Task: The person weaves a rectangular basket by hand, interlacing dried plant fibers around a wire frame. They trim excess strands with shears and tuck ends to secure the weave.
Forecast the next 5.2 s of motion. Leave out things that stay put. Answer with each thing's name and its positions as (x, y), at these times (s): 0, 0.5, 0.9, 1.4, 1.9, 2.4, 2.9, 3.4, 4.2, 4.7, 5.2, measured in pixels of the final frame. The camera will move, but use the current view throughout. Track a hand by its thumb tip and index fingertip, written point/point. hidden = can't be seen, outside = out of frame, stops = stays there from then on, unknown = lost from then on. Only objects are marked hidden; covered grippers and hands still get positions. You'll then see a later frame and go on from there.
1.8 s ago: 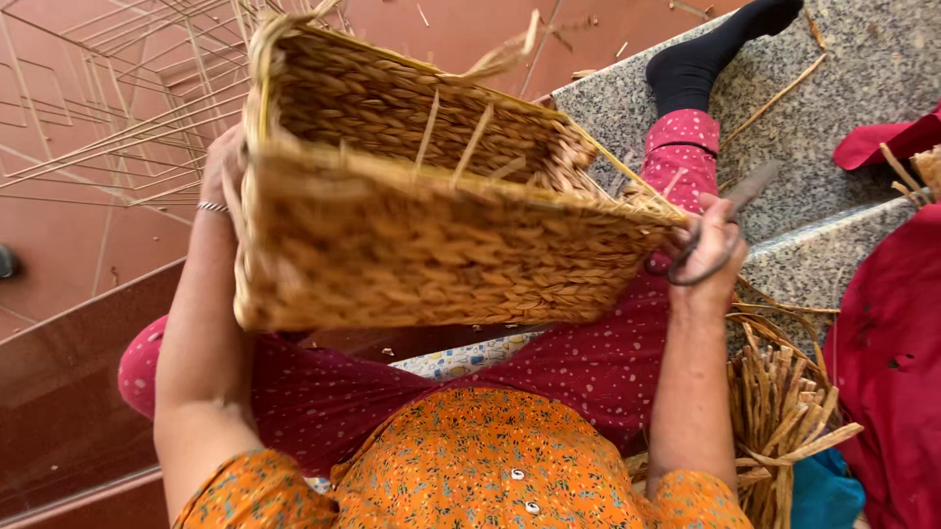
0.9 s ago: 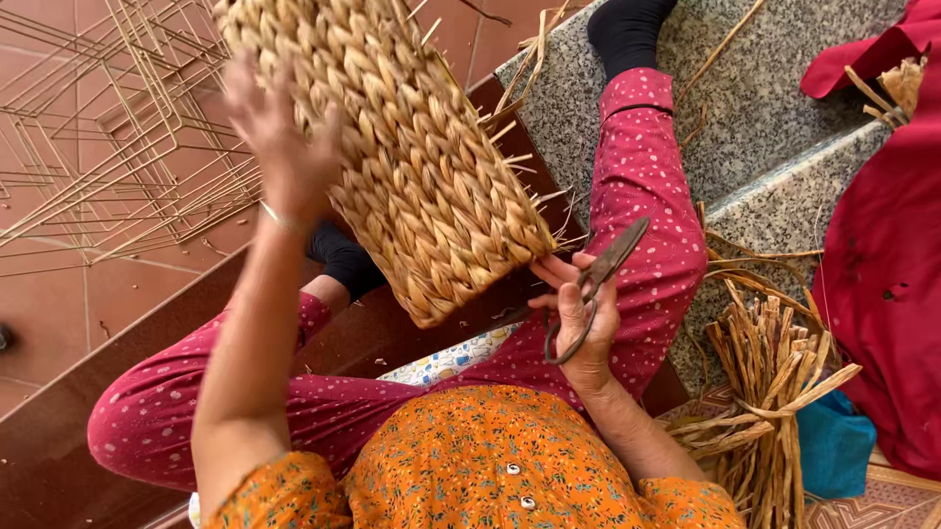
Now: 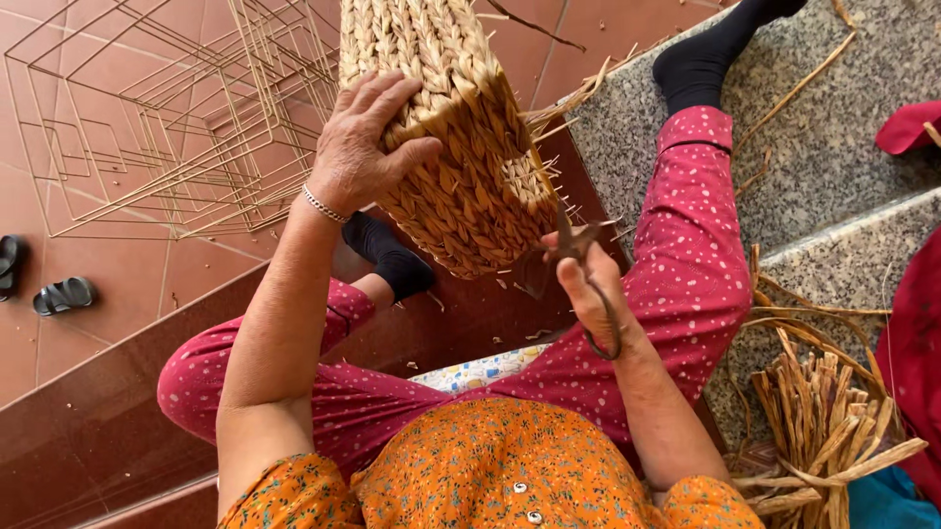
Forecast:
woven rectangular basket: (445, 125) (438, 129) (435, 132) (437, 134) (441, 112) (435, 89) (436, 95) (438, 99) (425, 109) stops
dark metal shears: (579, 264) (557, 244) (543, 242) (543, 241) (542, 212) (517, 140) (511, 140) (511, 138) (591, 203) (550, 200) (552, 205)
left hand: (437, 148)/(410, 80) (445, 146)/(412, 77) (447, 149)/(414, 78) (448, 150)/(416, 80) (423, 68)/(401, 7) (431, 66)/(442, 25) (459, 71)/(439, 73) (467, 83)/(449, 89) (419, 107)/(410, 59) (423, 129)/(421, 90) (425, 132)/(424, 96)
right hand: (572, 262)/(547, 235) (533, 237)/(532, 228) (521, 231)/(528, 225) (527, 224)/(539, 238) (507, 226)/(540, 176) (490, 166)/(514, 103) (489, 167)/(506, 99) (481, 157)/(504, 95) (588, 201)/(568, 180) (526, 199)/(543, 160) (527, 200)/(537, 178)

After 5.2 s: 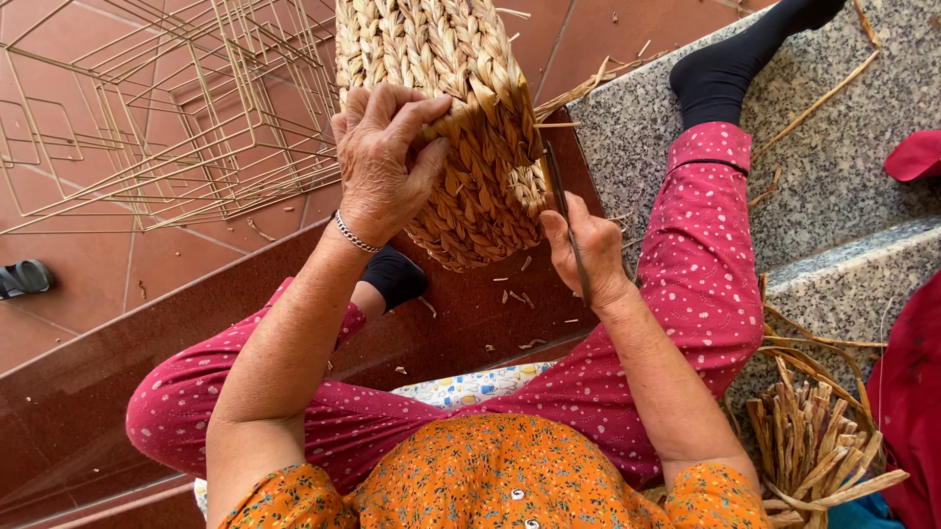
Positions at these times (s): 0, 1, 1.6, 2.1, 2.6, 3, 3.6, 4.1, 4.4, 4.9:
woven rectangular basket: (445, 118) (442, 119) (454, 117) (457, 139) (448, 140) (448, 138) (450, 139) (448, 138) (454, 133) (451, 118)
dark metal shears: (568, 220) (574, 218) (614, 246) (624, 273) (600, 242) (600, 236) (610, 227) (594, 224) (607, 179) (575, 108)
left hand: (444, 142)/(446, 106) (451, 171)/(456, 131) (487, 250)/(501, 215) (497, 304)/(520, 271) (496, 305)/(520, 272) (496, 308)/(522, 273) (496, 308)/(521, 273) (497, 309)/(522, 273) (498, 316)/(521, 277) (502, 319)/(525, 279)
right hand: (543, 215)/(552, 190) (556, 196)/(555, 187) (595, 235)/(586, 217) (604, 246)/(592, 253) (578, 217)/(582, 231) (584, 215)/(584, 233) (587, 213)/(595, 215) (575, 196)/(587, 211) (586, 160)/(589, 171) (547, 77)/(562, 116)

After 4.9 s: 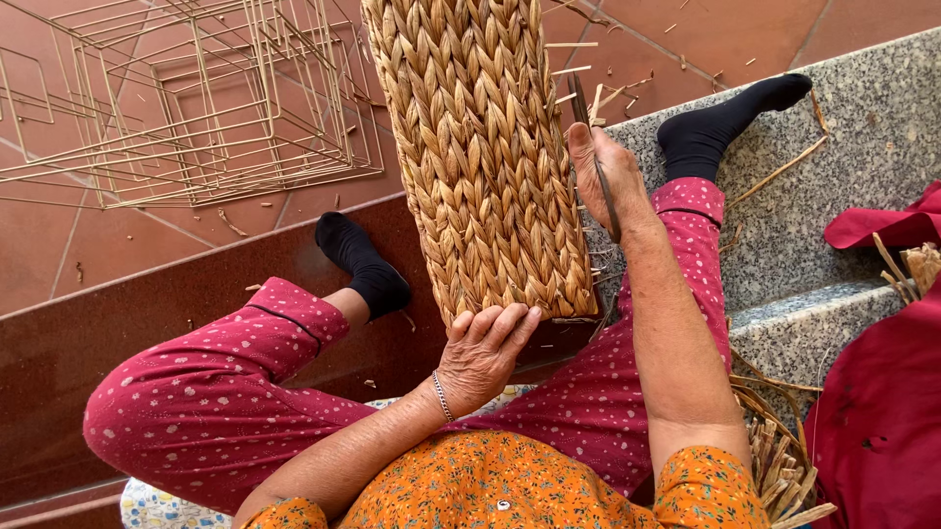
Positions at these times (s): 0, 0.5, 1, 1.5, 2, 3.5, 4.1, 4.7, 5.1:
woven rectangular basket: (478, 150) (475, 148) (479, 148) (479, 146) (479, 144) (482, 145) (479, 160) (450, 181) (450, 187)
dark metal shears: (594, 157) (587, 160) (592, 160) (584, 138) (593, 136) (594, 89) (605, 249) (562, 248) (561, 248)
left hand: (505, 346)/(535, 310) (506, 345)/(535, 310) (507, 346)/(535, 309) (508, 349)/(536, 309) (509, 349)/(537, 308) (511, 350)/(540, 310) (482, 290)/(437, 231) (380, 287)/(350, 235) (358, 270)/(339, 235)
right hand: (577, 128)/(576, 161) (569, 130)/(577, 158) (573, 134)/(580, 156) (566, 104)/(575, 135) (577, 104)/(576, 134) (581, 56)/(570, 97) (585, 231)/(584, 235) (547, 233)/(545, 235) (539, 237)/(542, 236)

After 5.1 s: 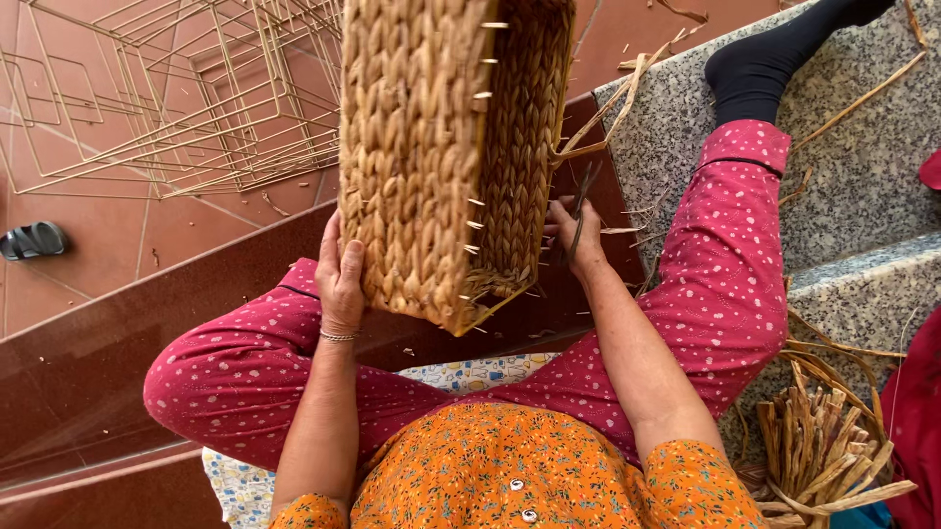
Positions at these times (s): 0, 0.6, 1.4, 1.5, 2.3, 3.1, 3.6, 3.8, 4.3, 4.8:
woven rectangular basket: (453, 154) (487, 154) (491, 175) (491, 173) (513, 190) (530, 183) (522, 184) stops
dark metal shears: (579, 213) (630, 217) (704, 207) (696, 210) (515, 319) (487, 313) (483, 311) (484, 312) (486, 315) (502, 312)
left hand: (357, 244)/(340, 210) (365, 242)/(361, 217) (423, 231)/(439, 229) (430, 231)/(443, 228) (458, 279)/(447, 263) (472, 278)/(475, 262) (465, 275)/(485, 273) (464, 274)/(485, 271) (469, 275)/(488, 268) (472, 235)/(490, 210)
right hand: (554, 203)/(559, 201) (601, 202)/(608, 200) (684, 193)/(679, 185) (680, 195)/(677, 188) (492, 344)/(511, 297) (464, 336)/(491, 295) (463, 334)/(493, 296) (467, 331)/(496, 306) (467, 333)/(494, 303) (486, 333)/(501, 291)

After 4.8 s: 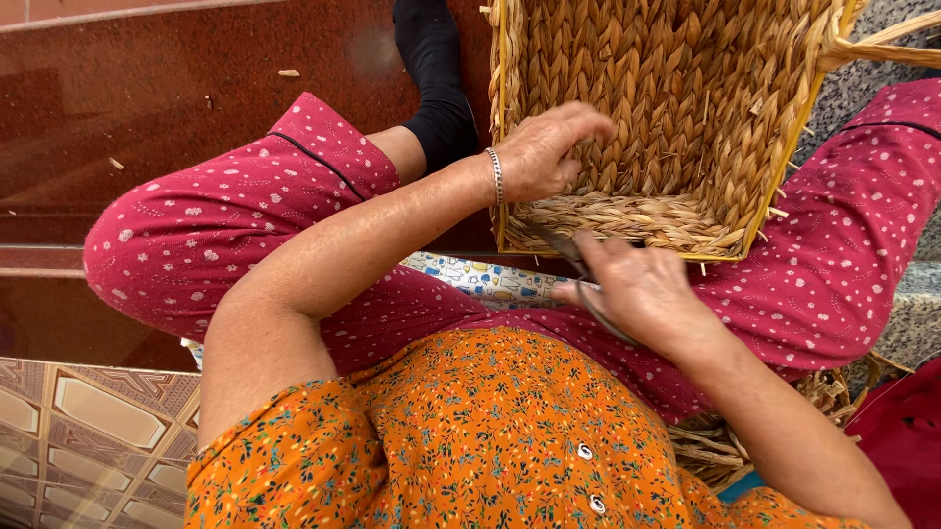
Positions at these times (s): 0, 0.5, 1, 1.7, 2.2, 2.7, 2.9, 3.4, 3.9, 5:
woven rectangular basket: (654, 115) (638, 130) (623, 125) (613, 72) (623, 50) (614, 60) (671, 61) (620, 136) (661, 138) (661, 131)
dark metal shears: (582, 272) (634, 283) (860, 377) (749, 380) hidden hidden hidden hidden hidden hidden
left hand: (570, 163)/(609, 138) (504, 257)/(512, 238) (496, 270)/(504, 257) (493, 253)/(492, 240) (453, 197)/(517, 123) (476, 84)/(489, 70) (521, 107)/(515, 79) (664, 148)/(597, 118) (719, 195)/(768, 124) (740, 241)/(835, 211)
right hand: (558, 292)/(583, 243) (614, 297)/(641, 253) (827, 357)/(851, 341) (723, 363)/(772, 359) (714, 337)/(734, 320) (538, 261)/(535, 239) (628, 280)/(631, 257) (898, 252)/outside (833, 243)/(911, 234) (829, 263)/(850, 227)

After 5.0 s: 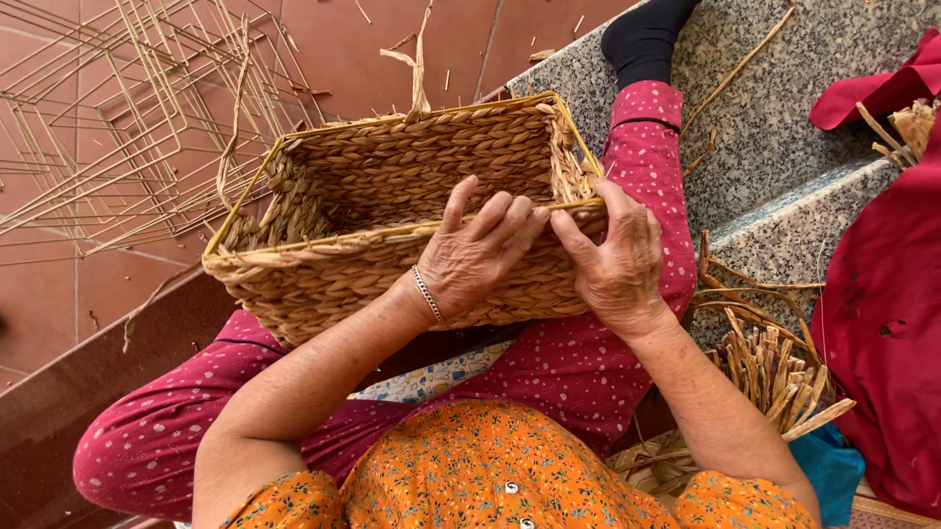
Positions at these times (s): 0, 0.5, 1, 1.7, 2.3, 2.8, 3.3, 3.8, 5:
woven rectangular basket: (419, 213) (416, 219) (410, 220) (415, 216) (405, 222) (402, 226) (406, 220) (419, 227) (409, 211)
left hand: (514, 250)/(542, 206) (462, 223)/(463, 196) (457, 245)/(473, 218) (456, 250)/(468, 202) (358, 254)/(343, 213) (362, 261)/(359, 228) (363, 281)/(364, 238) (372, 265)/(364, 228) (286, 274)/(278, 234)
right hand: (586, 235)/(556, 210) (552, 229)/(547, 208) (526, 240)/(507, 220) (529, 237)/(506, 216) (485, 245)/(478, 233) (406, 258)/(374, 241) (409, 251)/(372, 240) (405, 247)/(376, 233) (377, 241)/(335, 224)

